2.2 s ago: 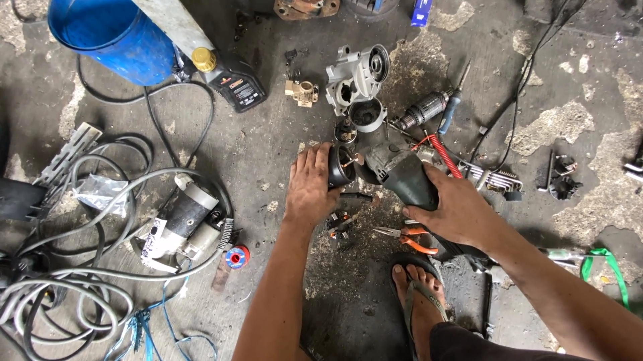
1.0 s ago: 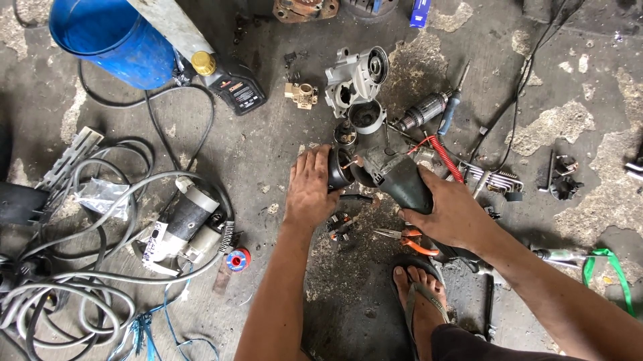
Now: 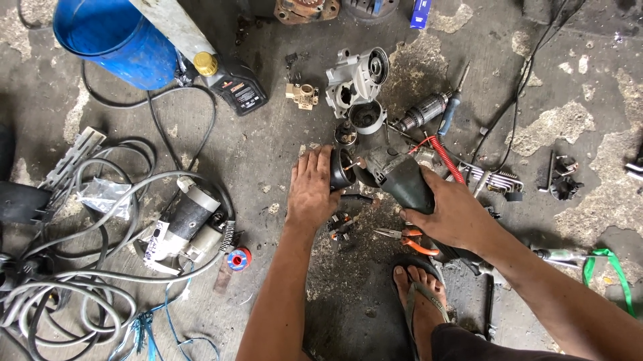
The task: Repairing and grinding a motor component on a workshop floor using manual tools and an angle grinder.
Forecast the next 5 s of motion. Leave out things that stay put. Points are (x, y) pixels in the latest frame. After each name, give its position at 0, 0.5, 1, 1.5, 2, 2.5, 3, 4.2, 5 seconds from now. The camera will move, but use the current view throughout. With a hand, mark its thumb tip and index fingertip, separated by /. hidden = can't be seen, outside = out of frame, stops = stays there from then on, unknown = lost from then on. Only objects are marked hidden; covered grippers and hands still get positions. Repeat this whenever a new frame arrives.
green angle grinder: (415, 193) (450, 195) (540, 170) (534, 181) (541, 189) (635, 220) (606, 223) hidden (555, 232)
blue-handled soldering iron: (452, 107) (452, 107) (452, 107) (452, 107) (452, 107) (452, 107) (452, 107) (447, 114) (527, 128)
left hand: (338, 194)/(327, 148) (334, 194)/(319, 145) (500, 290)/(505, 276) (512, 280)/(510, 259) (498, 284)/(514, 269) (333, 201)/(314, 156) (348, 194)/(331, 145) (340, 205)/(330, 157) (300, 194)/(298, 150)
right hand: (402, 214)/(418, 171) (436, 215)/(455, 181) (545, 163)/(537, 159) (532, 177)/(533, 168) (555, 188)/(542, 172) outside/(625, 207) (622, 235)/(593, 220) (444, 122)/(455, 131) (528, 156)/(517, 140)

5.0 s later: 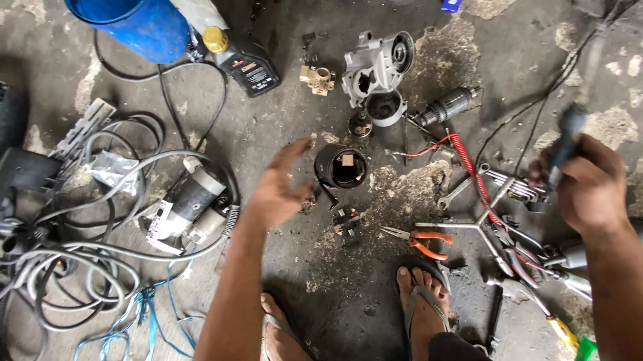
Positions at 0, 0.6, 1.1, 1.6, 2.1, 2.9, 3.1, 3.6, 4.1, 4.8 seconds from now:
blue-handled soldering iron: (569, 135) (489, 205) (430, 167) (432, 161) (433, 152) (428, 140) (433, 145) (432, 151) (433, 149) (426, 157)
red solder wire spool: (244, 241) (244, 241) (244, 241) hidden hidden hidden hidden hidden (297, 217) (298, 215)
left hand: (307, 185)/(308, 138) (251, 267)/(238, 273) (233, 285)/(241, 283) (296, 220)/(298, 213) (326, 236)/(321, 232) (324, 236)/(319, 232) (324, 238)/(320, 233) (357, 214)/(355, 206) (353, 200)/(352, 194) (354, 195)/(353, 189)
right hand: (564, 166)/(554, 146) (492, 225)/(484, 206) (448, 204)/(445, 185) (448, 206)/(443, 185) (455, 204)/(450, 181) (449, 190)/(443, 171) (453, 194)/(450, 175) (446, 199)/(441, 183) (446, 196)/(442, 179) (440, 201)/(436, 182)

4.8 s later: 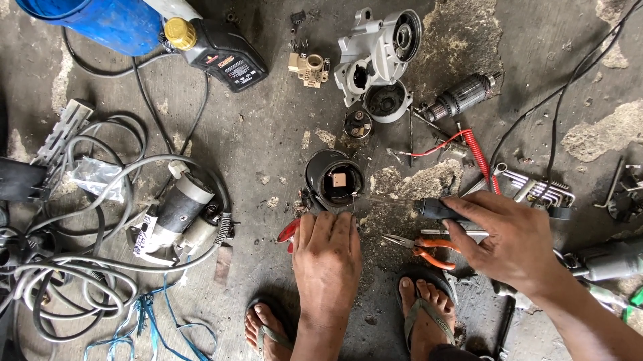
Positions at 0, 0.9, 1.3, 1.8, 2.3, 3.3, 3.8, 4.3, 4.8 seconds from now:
blue-handled soldering iron: (434, 209) (433, 210) (434, 210) (434, 210) (434, 212) (629, 144) (608, 99) outside outside
red solder wire spool: (289, 233) (291, 232) (288, 244) (302, 267) (300, 269) (299, 299) (299, 311) (307, 306) (315, 302)
left hand: (349, 223)/(347, 216) (349, 221)/(348, 215) (345, 239)/(344, 230) (361, 278)/(359, 270) (355, 286)/(356, 278) (345, 287)/(335, 275) (359, 288)/(357, 279) (343, 288)/(342, 279) (318, 233)/(298, 184)
right hand: (452, 222)/(449, 200) (450, 223)/(447, 202) (450, 225)/(446, 203) (450, 224)/(447, 204) (449, 224)/(447, 203) (616, 167)/(626, 153) (603, 116)/(620, 109) outside (577, 205)/(598, 181)

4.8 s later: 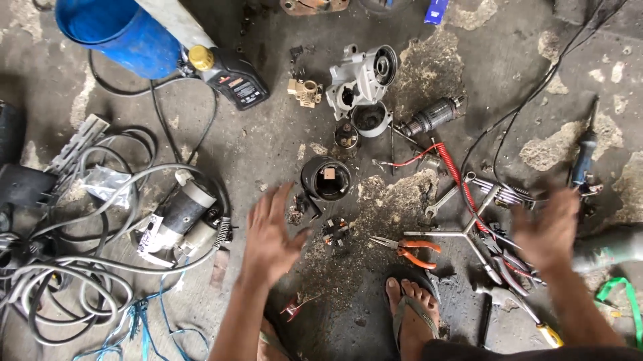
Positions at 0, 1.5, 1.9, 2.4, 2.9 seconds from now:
black cylindrical motor housing: (327, 178) (327, 178) (327, 178) (314, 200) (319, 190)
orange-handled needle-nose pliers: (406, 248) (423, 253) (486, 236) (366, 253) (356, 237)
left hand: (308, 228)/(291, 183) (238, 274)/(269, 219) (243, 273)/(251, 220) (291, 222)/(321, 170) (299, 214)/(324, 160)
right hand: (523, 201)/(534, 179) (437, 276)/(433, 247) (492, 247)/(495, 245) (366, 277)/(360, 267) (361, 263)/(353, 255)

